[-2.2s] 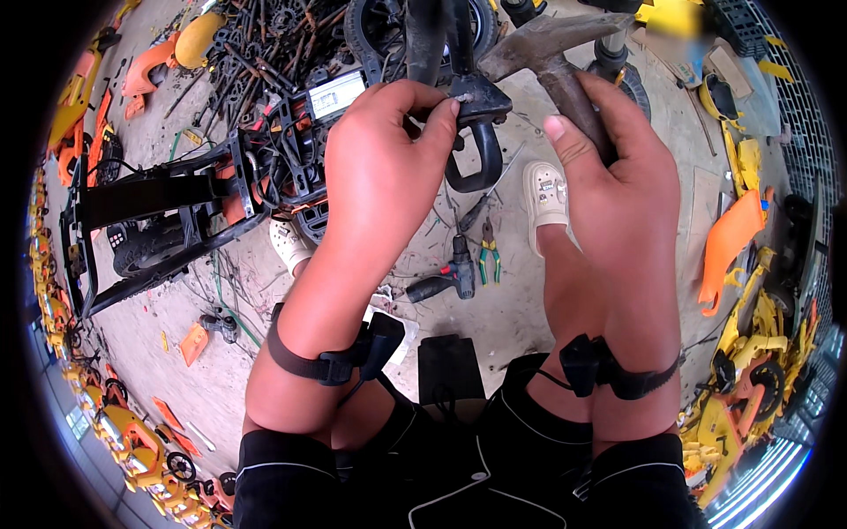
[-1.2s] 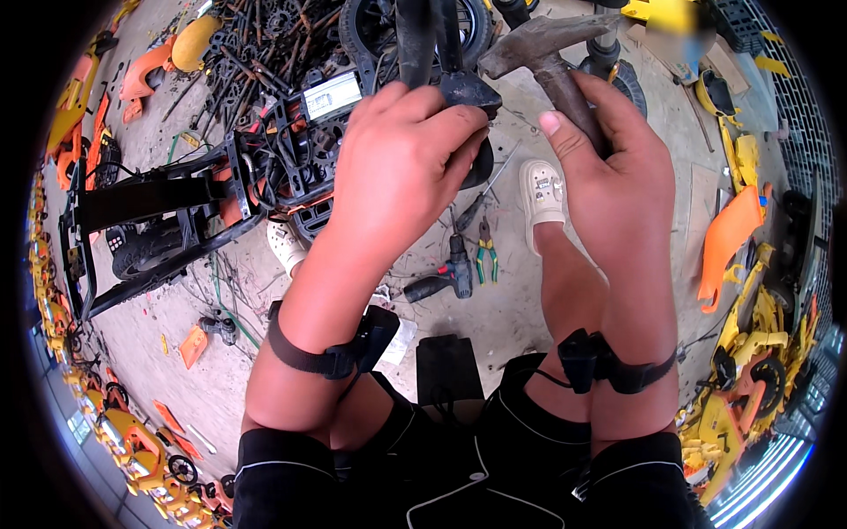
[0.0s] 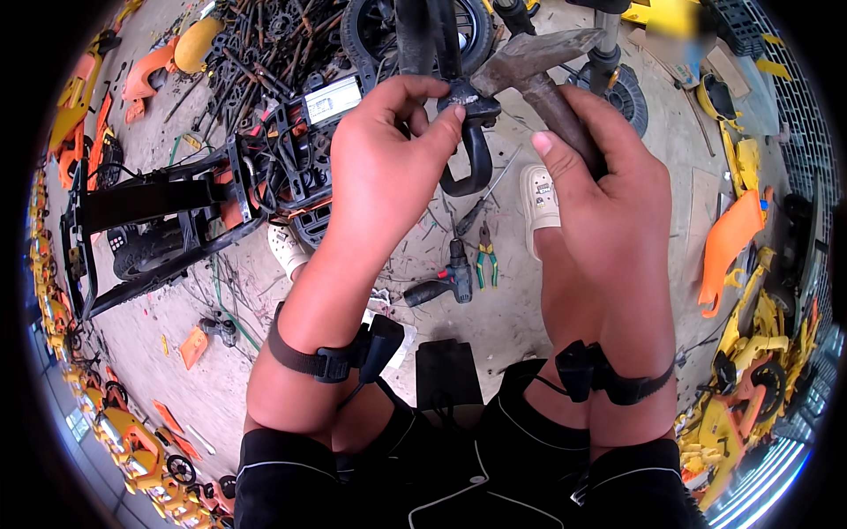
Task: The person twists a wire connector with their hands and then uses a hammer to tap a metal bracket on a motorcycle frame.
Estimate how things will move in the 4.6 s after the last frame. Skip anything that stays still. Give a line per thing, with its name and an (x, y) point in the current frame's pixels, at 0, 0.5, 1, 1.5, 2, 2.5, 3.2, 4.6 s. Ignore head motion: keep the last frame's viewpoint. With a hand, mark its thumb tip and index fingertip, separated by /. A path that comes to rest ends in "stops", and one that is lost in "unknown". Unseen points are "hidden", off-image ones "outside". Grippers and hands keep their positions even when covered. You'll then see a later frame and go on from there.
hammer with a steel head and brown handle: (545, 98) (548, 92) (538, 116) (550, 111) (554, 109) (536, 105) (539, 92) (539, 96)
small silver wire connector: (464, 101) (468, 106) (444, 116) (419, 128) (470, 101) (467, 97) (470, 95) (468, 102)
left hand: (454, 112)/(442, 102) (450, 122)/(447, 109) (365, 155)/(356, 149) (406, 144)/(402, 135) (456, 117)/(451, 107) (463, 105)/(448, 103) (464, 104)/(454, 107) (459, 111)/(452, 99)
right hand: (543, 134)/(559, 96) (543, 132)/(557, 92) (530, 156)/(545, 99) (548, 147)/(563, 92) (548, 147)/(564, 97) (537, 142)/(547, 89) (535, 134)/(551, 82) (531, 141)/(541, 92)

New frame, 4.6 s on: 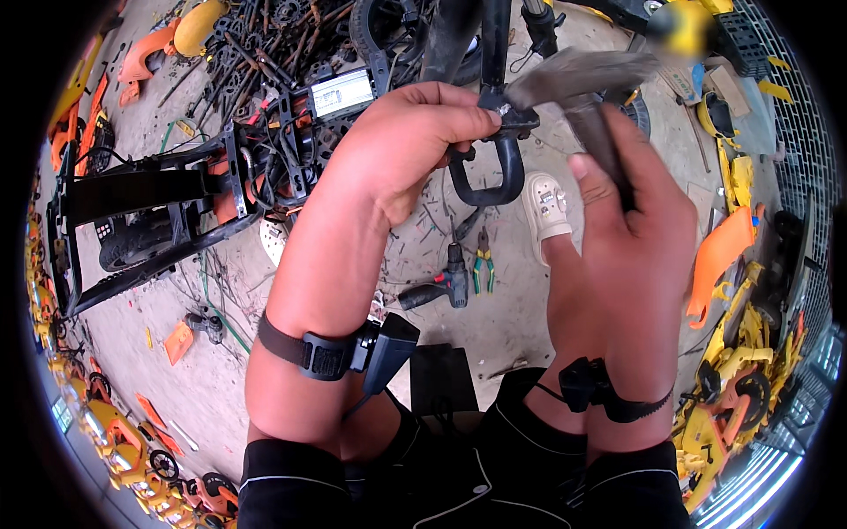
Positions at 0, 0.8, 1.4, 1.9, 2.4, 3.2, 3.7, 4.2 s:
hammer with a steel head and brown handle: (586, 116) (588, 117) (565, 126) (560, 122) (549, 129) (599, 122) (597, 111) (607, 106)
left hand: (496, 119)/(486, 104) (492, 100)/(481, 108) (426, 81)/(448, 94) (403, 76)/(428, 87) unknown
right hand: (573, 160)/(589, 113) (586, 161)/(598, 112) (566, 170)/(577, 120) (554, 174)/(570, 122) (546, 178)/(562, 121) (574, 167)/(596, 104) (577, 161)/(598, 106) (572, 155)/(601, 107)

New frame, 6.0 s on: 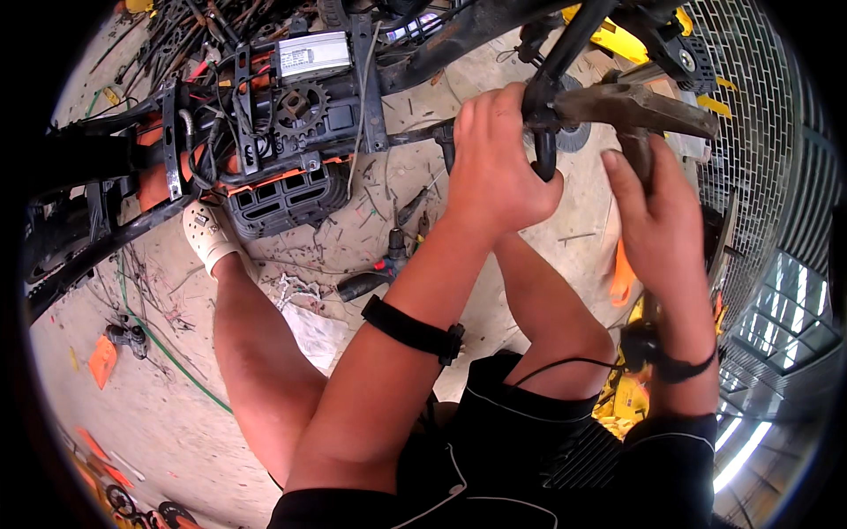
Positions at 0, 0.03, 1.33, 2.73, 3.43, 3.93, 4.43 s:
hammer with a steel head and brown handle: (634, 143) (644, 143) (629, 136) (647, 136) (631, 156) (620, 131) (607, 154)
left hand: (537, 159)/(519, 85) (538, 160)/(520, 85) (537, 159)/(520, 85) (533, 163)/(515, 84) (525, 152)/(484, 79) (495, 85)/(467, 90) (492, 170)/(476, 161)
right hand: (606, 153)/(627, 149) (614, 153)/(634, 150) (602, 150)/(623, 147) (619, 148)/(638, 152) (617, 147)/(607, 157) (613, 140)/(595, 136) (582, 187)/(583, 155)

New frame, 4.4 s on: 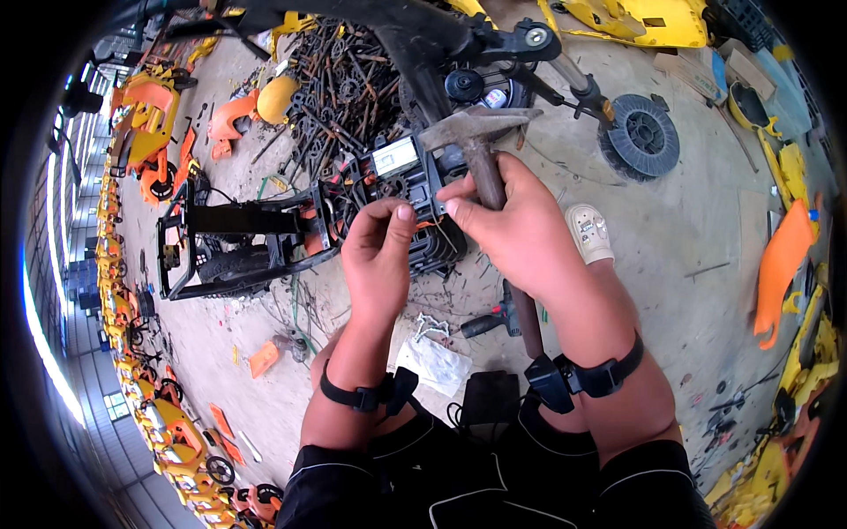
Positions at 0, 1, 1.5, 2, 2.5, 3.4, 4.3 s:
hammer with a steel head and brown handle: (484, 169) (463, 207) (449, 213) (441, 217) (429, 222) (458, 207) (455, 199)
small silver wire connector: hidden (408, 224) (402, 223) (395, 218) (384, 212) (408, 221) (402, 218)
left hand: (405, 210)/(407, 207) (413, 236)/(398, 228) (404, 232)/(385, 235) (398, 228)/(383, 231) (390, 221)/(375, 216) (416, 231)/(395, 212) (408, 229)/(391, 215)
right hand: (454, 200)/(464, 179) (419, 226)/(431, 213) (409, 226)/(411, 219) (403, 225)/(400, 217) (397, 229)/(397, 227) (432, 229)/(432, 215) (432, 219)/(430, 210)

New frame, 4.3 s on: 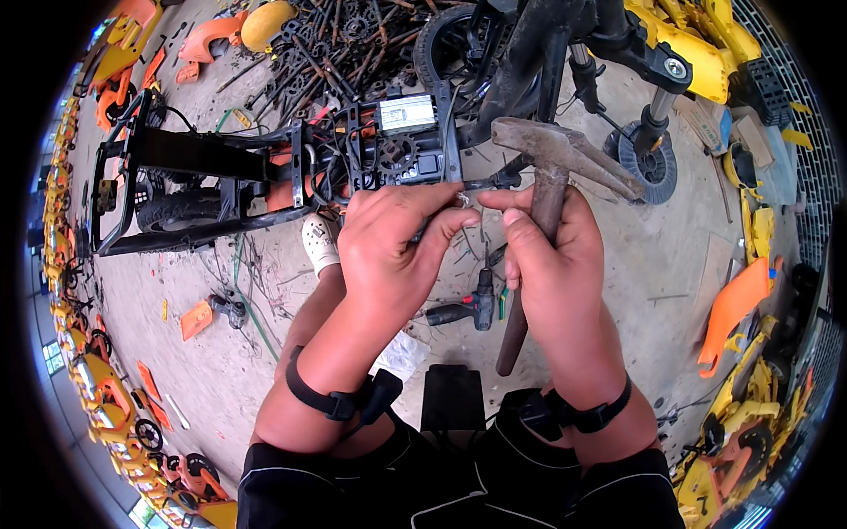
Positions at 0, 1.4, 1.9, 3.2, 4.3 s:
hammer with a steel head and brown handle: (548, 198) (532, 189) (537, 189) (610, 174) (596, 162)
small silver wire connector: (466, 200) (458, 186) hidden (528, 153) (537, 146)
left hand: (468, 215)/(454, 193) (458, 197)/(441, 179) (470, 209)/(460, 184) (523, 157)/(519, 164) (534, 151)/(526, 157)
right hand: (511, 213)/(508, 200) (488, 206)/(494, 191) (489, 198)/(505, 177) (590, 186)/(597, 179) (581, 178)/(597, 154)

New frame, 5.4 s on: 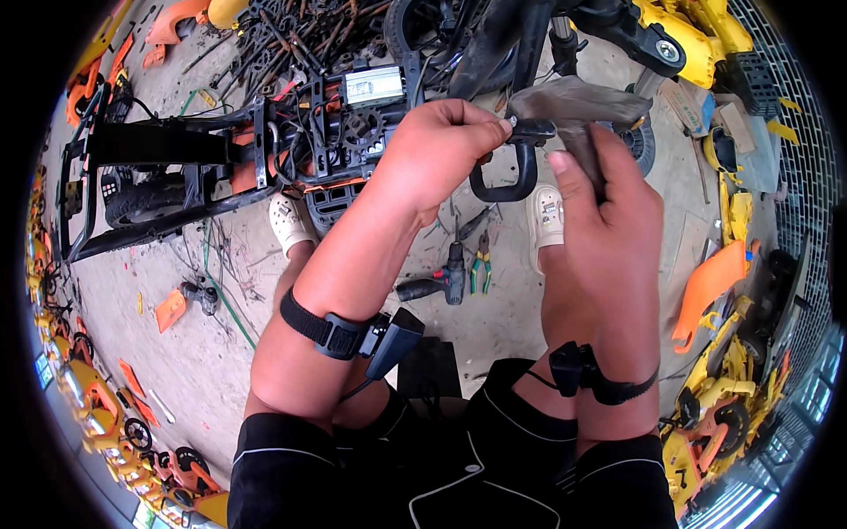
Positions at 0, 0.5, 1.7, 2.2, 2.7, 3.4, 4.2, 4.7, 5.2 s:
hammer with a steel head and brown handle: (578, 140) (576, 141) (578, 138) (571, 145) (568, 149) (553, 160) (569, 153) (600, 149) (583, 147)
small silver wire connector: (512, 122) (511, 122) hidden hidden hidden (508, 151) (505, 157) (522, 131) hidden
left hand: (507, 127)/(500, 133) (507, 129)/(499, 133) (507, 143)/(488, 133) (513, 147)/(485, 125) (511, 147)/(485, 128) (494, 169)/(483, 147) (491, 170)/(493, 152) (506, 137)/(504, 128) (513, 140)/(507, 134)
right hand: (553, 157)/(570, 131) (550, 158)/(569, 133) (560, 151)/(574, 130) (557, 157)/(566, 141) (530, 149)/(548, 145) (514, 159)/(540, 146) (518, 155)/(546, 135) (582, 160)/(599, 140) (568, 158)/(587, 139)

